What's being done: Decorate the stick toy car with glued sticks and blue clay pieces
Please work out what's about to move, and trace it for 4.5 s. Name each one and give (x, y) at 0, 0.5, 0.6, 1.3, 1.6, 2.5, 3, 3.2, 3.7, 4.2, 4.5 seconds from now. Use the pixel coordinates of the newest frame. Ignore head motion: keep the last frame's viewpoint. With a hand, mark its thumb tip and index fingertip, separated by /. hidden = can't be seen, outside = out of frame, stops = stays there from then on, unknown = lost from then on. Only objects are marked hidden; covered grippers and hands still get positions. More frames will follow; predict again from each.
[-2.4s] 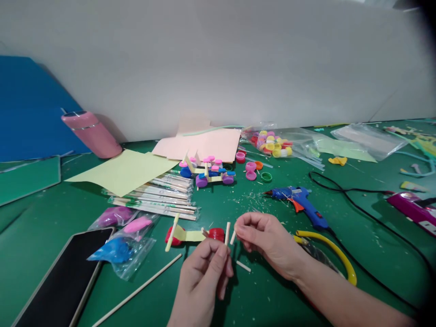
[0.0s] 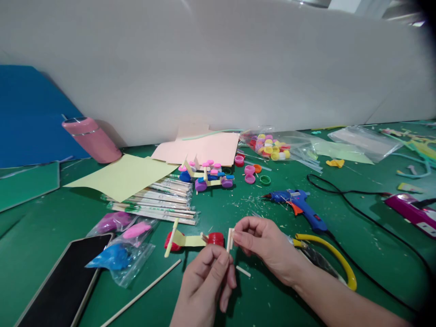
right hand: (232, 237)/(235, 238) (230, 238)/(234, 244) (230, 238)/(234, 246) (230, 238)/(234, 246) (229, 238)/(233, 245) (229, 239)/(232, 244) (230, 239)/(233, 245) (230, 239)/(233, 245) (231, 240)/(233, 246) (235, 226)/(234, 236) (236, 224)/(236, 233)

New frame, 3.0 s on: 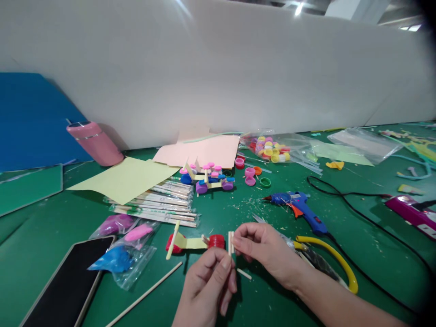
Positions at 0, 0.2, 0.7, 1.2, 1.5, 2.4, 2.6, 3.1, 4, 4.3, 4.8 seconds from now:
left hand: (233, 255)/(234, 272) (233, 255)/(234, 274) (233, 256)/(234, 273) (231, 253)/(233, 272) (229, 253)/(232, 272) (233, 255)/(234, 276) (234, 255)/(234, 276) (233, 254)/(233, 275) (229, 252)/(230, 273) (232, 254)/(231, 275) (233, 264)/(234, 276)
right hand: (231, 241)/(234, 247) (231, 241)/(234, 247) (232, 242)/(234, 248) (235, 228)/(234, 238) (237, 227)/(237, 235) (230, 248)/(238, 254) (231, 246)/(237, 255) (229, 249)/(237, 255) (236, 228)/(235, 239) (238, 228)/(236, 237) (239, 231)/(241, 241)

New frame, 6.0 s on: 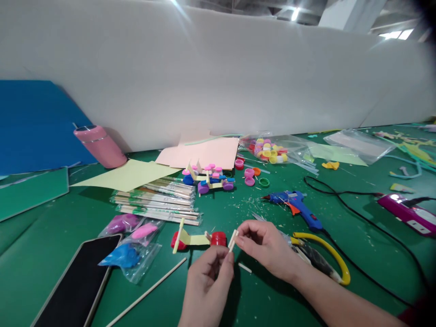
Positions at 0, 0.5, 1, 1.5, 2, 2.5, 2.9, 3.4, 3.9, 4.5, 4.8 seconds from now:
short wooden stick: (232, 240) (232, 238) (231, 238) (227, 234) (221, 229) (226, 232) (220, 231) stops
short wooden stick: (234, 241) (234, 239) (234, 238) (230, 234) (224, 230) (228, 233) (223, 231) stops
blue hot glue gun: (293, 201) (293, 201) (293, 201) (293, 201) (293, 201) (295, 197) (292, 191) (282, 225) stops
left hand: (234, 251)/(236, 261) (235, 251)/(236, 264) (234, 249)/(237, 262) (229, 245)/(233, 253) (224, 243)/(229, 248) (228, 243)/(231, 253) (221, 240)/(226, 252) (216, 239)/(220, 253) (216, 243)/(220, 258) stops
right hand: (235, 238)/(237, 245) (236, 238)/(236, 247) (243, 231)/(242, 245) (293, 186)/(300, 201) (316, 206)/(314, 197) (302, 213)/(305, 212) (300, 216)/(301, 224) (285, 256)/(279, 252) (285, 256)/(277, 249) (285, 260)/(278, 255) (286, 257)/(279, 250)

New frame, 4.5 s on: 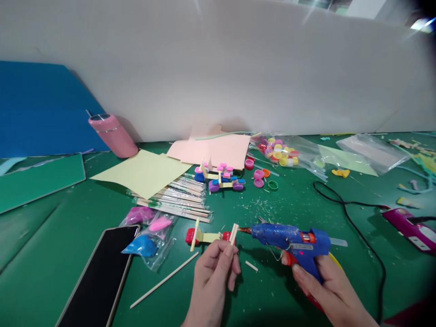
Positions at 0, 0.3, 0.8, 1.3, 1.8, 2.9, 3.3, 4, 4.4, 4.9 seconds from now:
blue hot glue gun: (298, 242) (299, 240) (298, 245) (299, 245) (298, 248) (297, 252) (296, 252) (301, 243) stops
right hand: (294, 266)/(285, 259) (295, 264)/(287, 255) (295, 269)/(288, 263) (296, 266)/(288, 259) (294, 270)/(287, 262) (294, 276)/(287, 267) (293, 274)/(286, 265) (298, 266)/(290, 254) stops

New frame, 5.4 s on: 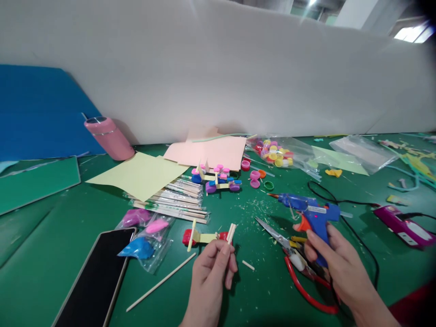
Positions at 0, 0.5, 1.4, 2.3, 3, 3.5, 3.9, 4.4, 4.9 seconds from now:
short wooden stick: (248, 265) (248, 265) (248, 265) (247, 276) (248, 252) (250, 226) (243, 227) (242, 231) (239, 230)
blue hot glue gun: (312, 211) (307, 199) (301, 204) stops
right hand: (306, 230)/(307, 236) (311, 208)/(309, 211) (247, 269)/(247, 272) (256, 283)/(249, 282) (325, 150)/(322, 156) (251, 226)/(253, 236) (244, 228)/(245, 239) (239, 234)/(241, 246) (240, 233)/(242, 239)

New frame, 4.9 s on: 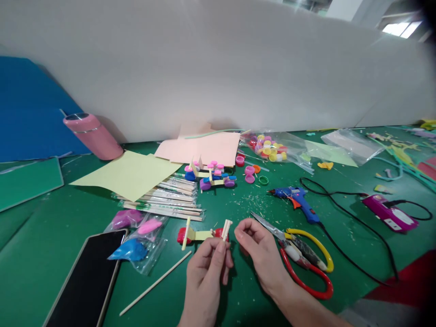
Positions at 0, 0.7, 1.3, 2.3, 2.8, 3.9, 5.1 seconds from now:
right hand: (235, 229)/(237, 235) (232, 233)/(230, 230) (233, 236)/(235, 238) stops

